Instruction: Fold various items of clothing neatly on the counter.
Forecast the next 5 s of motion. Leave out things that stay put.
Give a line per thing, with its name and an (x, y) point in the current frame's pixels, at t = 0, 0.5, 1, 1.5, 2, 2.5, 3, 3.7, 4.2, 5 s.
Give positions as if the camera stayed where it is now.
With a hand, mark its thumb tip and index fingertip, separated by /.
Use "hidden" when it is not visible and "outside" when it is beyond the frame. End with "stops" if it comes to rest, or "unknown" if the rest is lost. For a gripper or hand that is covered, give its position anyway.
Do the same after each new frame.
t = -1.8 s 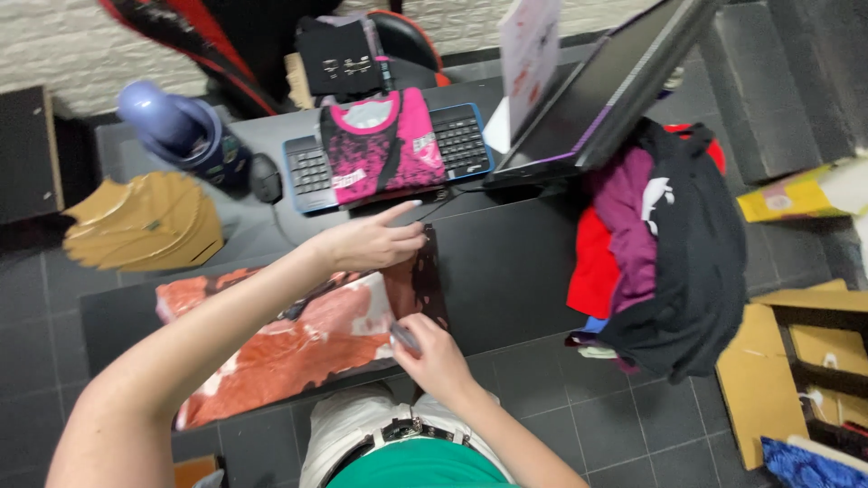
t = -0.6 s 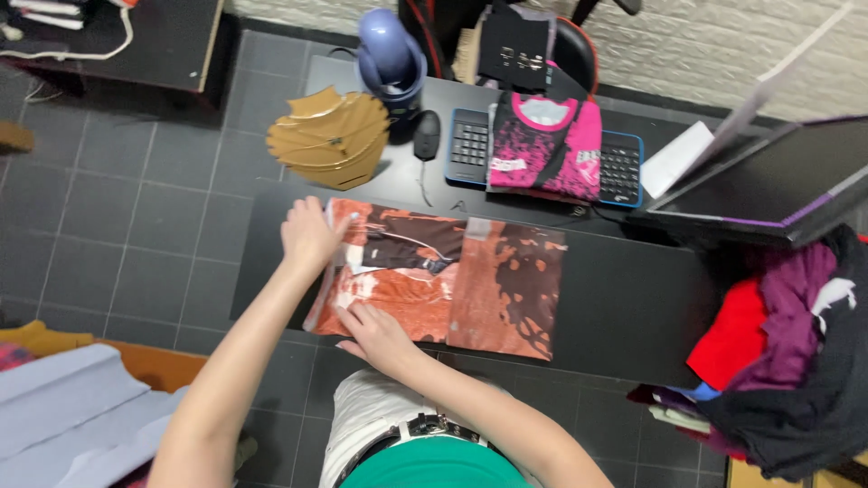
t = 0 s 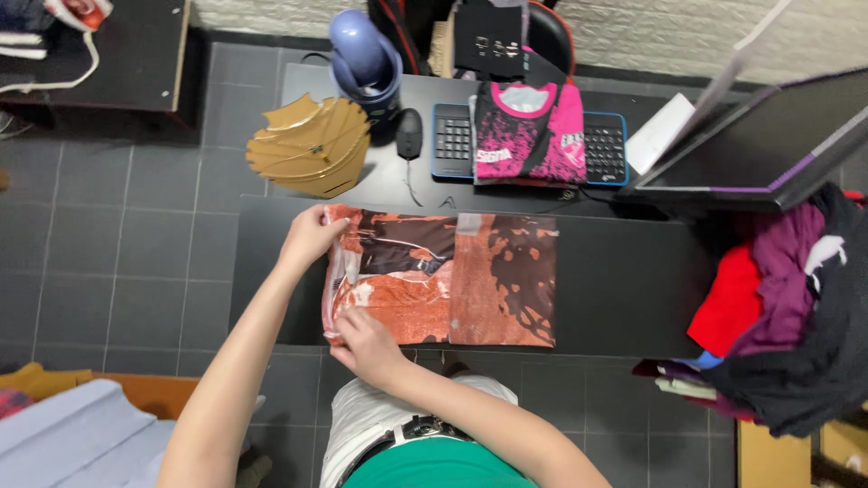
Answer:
orange and brown patterned shirt: (441, 279) (503, 288) (499, 284) (510, 281) (502, 275) (521, 266) (548, 122) (528, 132) (533, 126) (540, 139)
black Mickey Mouse shirt: (821, 332) (821, 332) (821, 332) (821, 332) (821, 332) (821, 332) (821, 332) (821, 332) (821, 332) (763, 308)
left hand: (351, 224)/(339, 218) (509, 211)/(500, 203) (512, 251)/(518, 221) (501, 293)/(509, 255) (449, 268)/(425, 245) (492, 252)/(478, 254) (515, 101)/(506, 112) (497, 168)/(472, 151) (503, 186)/(530, 177) (593, 275)/(605, 280)
right hand: (332, 346)/(341, 335) (500, 339)/(515, 349) (546, 329)/(569, 322) (522, 289)/(524, 259) (551, 302)/(571, 284) (560, 276)/(560, 255) (602, 123)/(605, 109) (572, 163)/(586, 145) (560, 177)/(541, 172) (840, 299)/outside

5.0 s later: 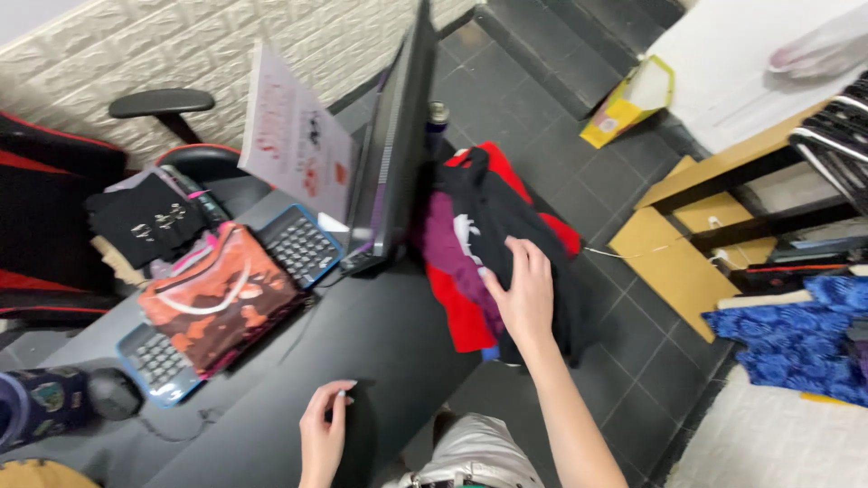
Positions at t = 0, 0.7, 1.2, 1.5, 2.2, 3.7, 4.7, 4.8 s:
black Mickey Mouse shirt: (513, 251) (473, 310) (436, 399) outside outside outside outside outside
left hand: (339, 395)/(352, 387) (476, 280)/(496, 280) (464, 468)/(451, 424) outside outside outside outside outside
right hand: (488, 272)/(497, 250) (532, 370)/(524, 319) (450, 404)/(425, 381) outside outside outside outside outside

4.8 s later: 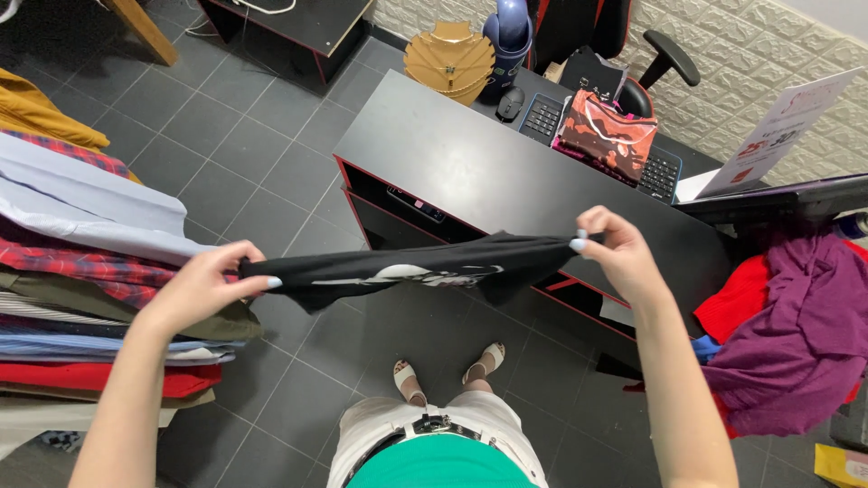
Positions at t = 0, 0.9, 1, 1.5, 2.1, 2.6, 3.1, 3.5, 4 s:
black Mickey Mouse shirt: (418, 270) (420, 266) (424, 271) (471, 263) (672, 199) (856, 205) (625, 195) (578, 208) (548, 202)
left hand: (271, 281)/(256, 285) (252, 238)/(234, 238) (269, 247)/(259, 233) (363, 210)/(360, 218) (614, 24)/(620, 13) outside (580, 75)/(596, 80) (516, 151)/(528, 136) (498, 184)/(497, 155)
right hand: (574, 244)/(601, 247) (571, 268)/(571, 265) (566, 275)/(573, 273) (631, 282)/(633, 286) outside outside (554, 232)/(560, 230) (536, 212)/(543, 209) (599, 218)/(623, 204)

